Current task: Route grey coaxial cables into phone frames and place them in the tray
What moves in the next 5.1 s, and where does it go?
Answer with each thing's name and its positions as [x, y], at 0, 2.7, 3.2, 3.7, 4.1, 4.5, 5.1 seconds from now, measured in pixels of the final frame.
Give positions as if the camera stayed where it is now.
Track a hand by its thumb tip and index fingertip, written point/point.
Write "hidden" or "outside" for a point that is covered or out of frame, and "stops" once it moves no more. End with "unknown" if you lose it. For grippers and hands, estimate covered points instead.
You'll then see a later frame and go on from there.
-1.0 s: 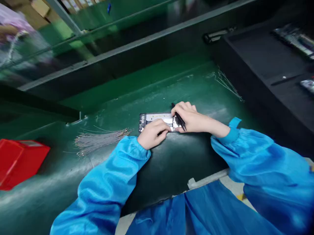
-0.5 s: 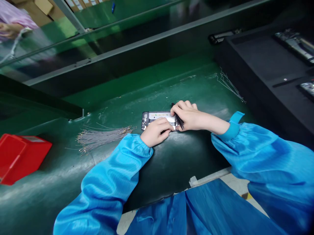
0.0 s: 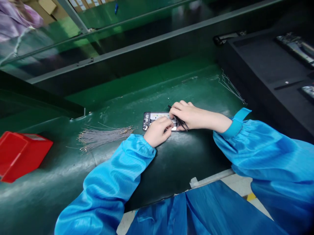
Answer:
black tweezers: [179, 119] hidden hidden [158, 132] [172, 116] stops
black and silver phone frame: [163, 121] hidden hidden [212, 48] stops
black and silver phone frame: [299, 49] hidden hidden [158, 131] [178, 121] stops
thin grey coaxial cable: [172, 130] hidden hidden hidden hidden [159, 129] [160, 128]
right hand: [175, 127]/[173, 119] [91, 138]/[87, 128] unknown

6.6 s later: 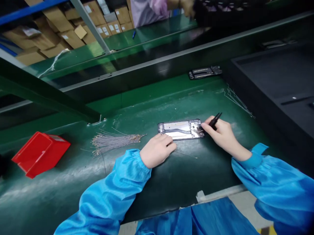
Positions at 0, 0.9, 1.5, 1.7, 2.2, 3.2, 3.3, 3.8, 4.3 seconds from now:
black tweezers: [213, 121] [213, 133] [211, 140] [210, 134] [197, 131] [196, 129] stops
black and silver phone frame: [181, 130] [173, 131] stops
thin grey coaxial cable: [180, 153] [187, 140] [187, 140] [188, 139] [186, 134] [186, 138] stops
left hand: [174, 148]/[172, 148] [182, 140]/[181, 141] [181, 140]/[180, 141] [183, 139]/[183, 139] [185, 136]/[188, 135] [185, 140]/[191, 139] [184, 140]/[190, 140] [185, 143]/[191, 143] [185, 144]/[191, 142]
right hand: [204, 125]/[206, 128] [200, 136]/[200, 136] [200, 142]/[198, 142] [200, 138]/[197, 137] [194, 137]/[187, 130] stops

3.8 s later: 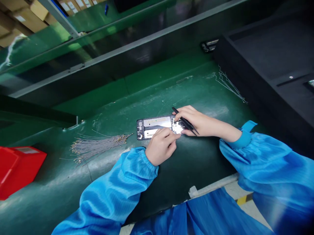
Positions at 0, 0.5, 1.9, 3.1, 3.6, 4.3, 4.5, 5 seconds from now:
black tweezers: [185, 122] [184, 123] [181, 120] [175, 122] [173, 123] [176, 121] [172, 87] [189, 106]
black and silver phone frame: [160, 127] [159, 127] [158, 127] [156, 129] [155, 129] [158, 127] [155, 76] [157, 59]
thin grey coaxial cable: [176, 134] [176, 134] [172, 135] [167, 135] [167, 136] hidden hidden hidden
left hand: [174, 139]/[181, 137] [175, 140]/[181, 137] [165, 138]/[174, 135] [163, 133]/[167, 134] [162, 135]/[167, 137] [163, 138]/[164, 136] [161, 136]/[162, 135] [144, 136]/[148, 132]
right hand: [182, 131]/[176, 122] [184, 130]/[175, 122] [181, 131]/[174, 121] [171, 132]/[170, 123] [174, 129]/[168, 123] [169, 134]/[169, 119] [171, 88]/[169, 79] outside

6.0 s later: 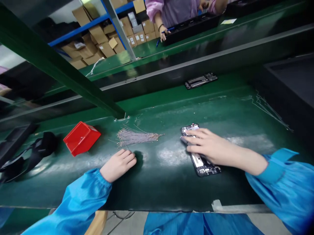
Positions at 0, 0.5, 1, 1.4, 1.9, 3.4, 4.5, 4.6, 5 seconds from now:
black tweezers: [216, 136] [201, 132] [203, 145] [202, 144] [203, 144] [233, 146] [235, 146] [235, 147] [234, 156]
black and silver phone frame: [200, 150] [206, 141] [206, 139] [206, 139] [205, 140] [188, 142] stops
thin grey coaxial cable: [152, 150] [180, 143] [184, 148] [185, 148] [185, 149] [205, 151] [208, 151] stops
left hand: [133, 161]/[133, 162] [176, 145]/[179, 146] [182, 149]/[182, 152] [182, 149]/[182, 152] [182, 150]/[182, 152] [202, 154]/[199, 157] [205, 153]/[201, 156] stops
right hand: [199, 147]/[189, 149] [197, 132]/[195, 131] [193, 147]/[191, 147] [194, 148]/[191, 145] [194, 147]/[191, 145] [219, 150]/[217, 146] [220, 149]/[218, 149] [220, 150]/[218, 149] [219, 155]/[216, 155]

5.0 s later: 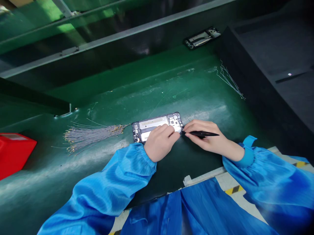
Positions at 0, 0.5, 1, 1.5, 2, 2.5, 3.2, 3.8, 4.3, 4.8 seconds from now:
black tweezers: [201, 134] [191, 124] [189, 128] [181, 126] [185, 125] [182, 125] [179, 125] [175, 127] [176, 129] [172, 132]
black and silver phone frame: [158, 128] [158, 129] [158, 129] [157, 129] [156, 128] [155, 128] [155, 129] [153, 130] stops
thin grey coaxial cable: [179, 134] [176, 131] [176, 133] [176, 135] [172, 135] [171, 135] [170, 136] [169, 136] stops
left hand: [177, 135]/[173, 139] [174, 132]/[174, 133] [175, 136]/[177, 135] [174, 138]/[179, 137] [166, 136]/[174, 136] [165, 137]/[173, 136] [166, 136]/[171, 137] [165, 137]/[171, 138] [165, 134]/[167, 137] [165, 137]/[165, 141]
right hand: [188, 135]/[185, 136] [183, 127]/[182, 125] [184, 130]/[182, 128] [180, 129]/[179, 124] [180, 129]/[180, 124] [179, 130]/[179, 124] [174, 131]/[176, 123] [173, 129]/[172, 123] [171, 124]/[169, 121] [171, 128]/[167, 123]

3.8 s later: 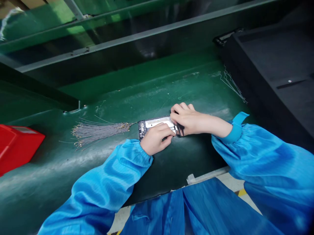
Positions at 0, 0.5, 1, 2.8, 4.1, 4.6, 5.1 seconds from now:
black tweezers: [180, 127] [180, 129] [176, 131] hidden hidden [178, 109] [181, 127]
black and silver phone frame: [160, 128] [159, 128] [158, 128] [194, 41] stops
black and silver phone frame: hidden hidden hidden hidden [171, 119] [175, 111] [185, 120]
thin grey coaxial cable: hidden hidden hidden hidden [151, 119] [156, 111] [156, 119]
right hand: [177, 129]/[177, 123] [176, 124]/[174, 121] [176, 128]/[171, 123] outside [168, 101]/[169, 95] [169, 108]/[167, 109] [174, 125]/[168, 126]

